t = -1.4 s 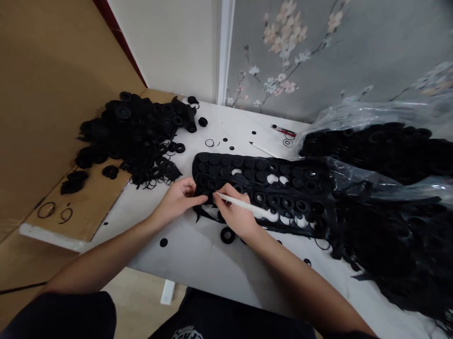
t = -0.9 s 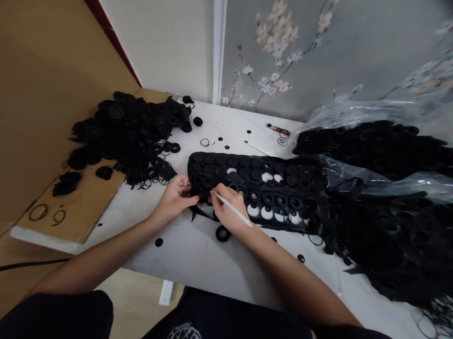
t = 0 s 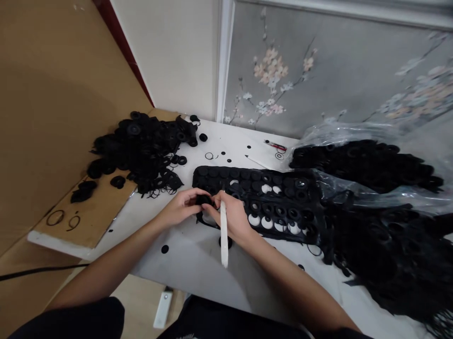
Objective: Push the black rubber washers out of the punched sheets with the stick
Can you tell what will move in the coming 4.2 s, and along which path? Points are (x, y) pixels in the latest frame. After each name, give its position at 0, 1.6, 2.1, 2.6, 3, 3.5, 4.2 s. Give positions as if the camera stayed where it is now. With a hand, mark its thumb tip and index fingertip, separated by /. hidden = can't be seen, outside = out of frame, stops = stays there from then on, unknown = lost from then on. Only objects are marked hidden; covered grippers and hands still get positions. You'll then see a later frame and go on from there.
white stick: (224, 232) (249, 269) (230, 255) (324, 213) outside outside outside
punched black rubber sheet: (260, 203) (257, 194) stops
stack of black rubber washers: (225, 242) (233, 236) (220, 234) (298, 182) (385, 164) (413, 165) (385, 158)
right hand: (208, 205)/(217, 208) (237, 246)/(236, 226) (222, 248)/(216, 225) (302, 190)/(291, 172) (397, 178)/(384, 147) (451, 177)/(421, 145) (393, 161)/(385, 142)

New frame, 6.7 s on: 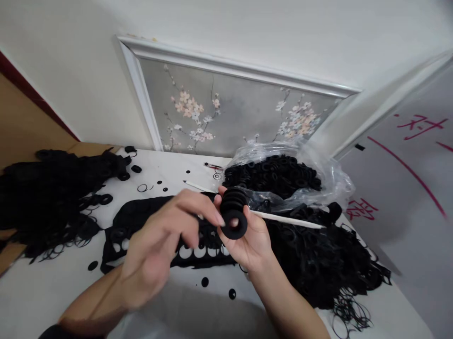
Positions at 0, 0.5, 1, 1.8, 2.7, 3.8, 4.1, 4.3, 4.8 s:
white stick: (283, 219) (281, 218) (288, 223) (278, 221) (284, 218) (285, 228) (294, 220) (293, 221) (300, 231)
stack of black rubber washers: (234, 213) (230, 214) (235, 223) (227, 230) (244, 235) (227, 232) (236, 211) (235, 206) (237, 195)
right hand: (243, 206)/(223, 191) (241, 208)/(220, 192) (247, 215)/(222, 196) (235, 224)/(214, 203) (254, 223)/(223, 202) (234, 226)/(221, 208) (240, 207)/(231, 189) (240, 199)/(233, 184) (247, 196)/(238, 178)

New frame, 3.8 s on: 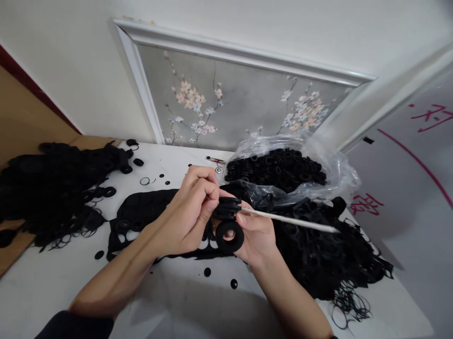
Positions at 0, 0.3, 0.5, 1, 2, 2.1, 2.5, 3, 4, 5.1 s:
white stick: (289, 220) (298, 212) (297, 214) (304, 223) (289, 224) (289, 224) (289, 234) (272, 248) (247, 226) (262, 242)
punched black rubber sheet: (177, 226) (177, 226) (177, 226) (177, 226) (177, 226) (177, 226) (177, 226) (177, 226) (186, 230) (181, 229)
stack of black rubber washers: (229, 224) (238, 203) (237, 198) (239, 187) (221, 210) (218, 212) (220, 212) (211, 225) hidden hidden
left hand: (215, 200)/(216, 208) (193, 193)/(196, 203) (229, 217)/(231, 200) (223, 201)/(238, 188) (239, 218)/(237, 195) (239, 222)/(235, 198) (237, 225)/(234, 196) (225, 228)/(232, 210) (132, 206)/(125, 202) (125, 232)/(117, 229)
right hand: (236, 218)/(223, 200) (243, 200)/(233, 181) (243, 191)/(236, 176) (250, 188)/(241, 170) (232, 197)/(223, 194) (232, 199)/(221, 195) (231, 200)/(220, 200) (214, 219)/(209, 207) (242, 204)/(248, 206) (226, 229)/(229, 227)

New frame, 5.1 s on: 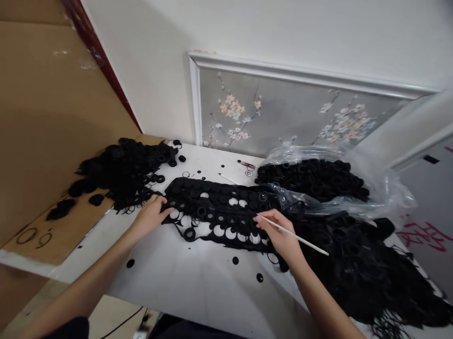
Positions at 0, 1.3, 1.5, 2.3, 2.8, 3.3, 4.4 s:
white stick: (293, 235) (298, 233) (298, 234) (271, 251) (275, 241) (297, 236) (288, 226)
punched black rubber sheet: (218, 213) (216, 206) stops
black rubber washer: hidden hidden hidden (251, 217) (247, 216) (240, 259) (237, 263)
left hand: (172, 208)/(166, 205) (255, 227)/(256, 218) (256, 227)/(256, 218) (253, 220)/(254, 218) (253, 217)/(253, 217) (243, 250)/(245, 247) (248, 210)/(248, 212)
right hand: (259, 218)/(260, 219) (270, 219)/(271, 227) (269, 220)/(270, 228) (262, 224)/(258, 227) (269, 221)/(267, 225) (275, 220)/(275, 225) (262, 215)/(264, 220)

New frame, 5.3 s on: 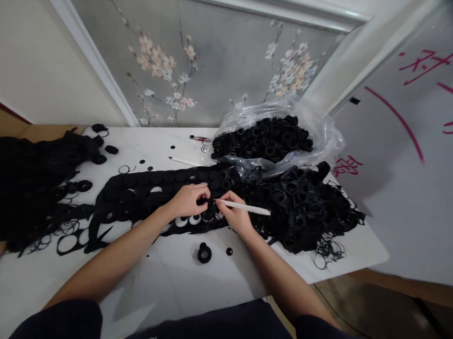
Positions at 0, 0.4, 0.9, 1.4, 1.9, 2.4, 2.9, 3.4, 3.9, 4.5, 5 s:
white stick: (244, 207) (228, 227) (228, 218) (247, 208) (233, 196) (233, 201) (219, 224) (220, 219) (226, 214) (206, 229) (247, 210)
punched black rubber sheet: (171, 202) (170, 200) (170, 200) (175, 203) (175, 205) (174, 205) (173, 205) (173, 206) (170, 208) stops
black rubber washer: hidden (207, 201) (200, 203) (185, 253) (181, 256) stops
left hand: (205, 202)/(206, 201) (205, 203)/(208, 200) (202, 202)/(203, 202) (185, 246)/(188, 247) (195, 201)/(200, 200) (195, 202)/(198, 201) (195, 204)/(198, 198) (194, 205)/(196, 198) (190, 205)/(196, 197) (188, 209)/(191, 202) (187, 207)/(194, 200)
right hand: (217, 201)/(220, 206) (215, 204)/(212, 208) (220, 200)/(217, 203) (224, 198)/(224, 203) (208, 199)/(214, 203) (207, 201)/(211, 205) (205, 205)/(204, 209) (204, 204)/(204, 208) (202, 205)/(204, 212) (201, 207)/(196, 212) (212, 201)/(212, 202)

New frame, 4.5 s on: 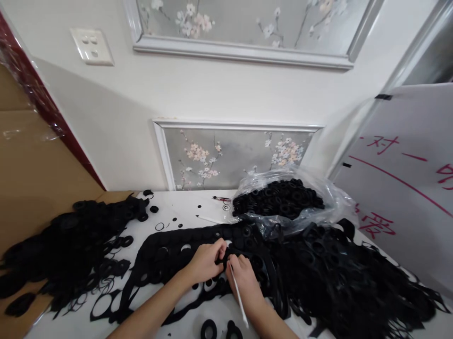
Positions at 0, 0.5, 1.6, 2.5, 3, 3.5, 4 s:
white stick: (238, 294) (280, 266) (270, 263) (267, 271) (271, 276) (274, 271) (271, 275)
left hand: (220, 265)/(223, 256) (218, 262)/(224, 255) (226, 261)/(230, 255) (227, 262)/(232, 257) (226, 263)/(230, 256) stops
right hand: (232, 263)/(227, 270) (244, 253)/(244, 255) (240, 263)/(243, 268) (240, 267)/(243, 273) (239, 267)/(241, 272) (239, 262)/(240, 261) (239, 266)/(237, 262)

